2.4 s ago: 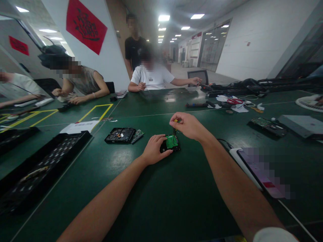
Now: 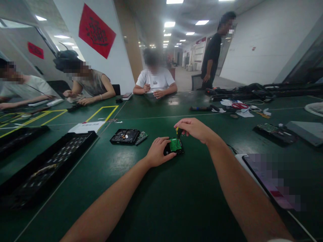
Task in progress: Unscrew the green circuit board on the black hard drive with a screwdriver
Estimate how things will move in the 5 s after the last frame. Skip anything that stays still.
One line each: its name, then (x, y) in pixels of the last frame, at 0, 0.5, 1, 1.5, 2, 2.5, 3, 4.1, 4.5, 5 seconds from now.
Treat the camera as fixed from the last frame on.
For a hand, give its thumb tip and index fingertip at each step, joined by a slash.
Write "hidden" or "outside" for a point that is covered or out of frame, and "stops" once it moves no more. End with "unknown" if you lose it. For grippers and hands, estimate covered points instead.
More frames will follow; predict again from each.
right hand: (178, 125)/(174, 129) (175, 126)/(171, 131) (171, 127)/(174, 133) (170, 129)/(179, 133) (168, 133)/(175, 134) (171, 132)/(176, 134) (172, 131)/(177, 133) (176, 125)/(174, 125) (175, 125)/(174, 125) (173, 126)/(173, 128)

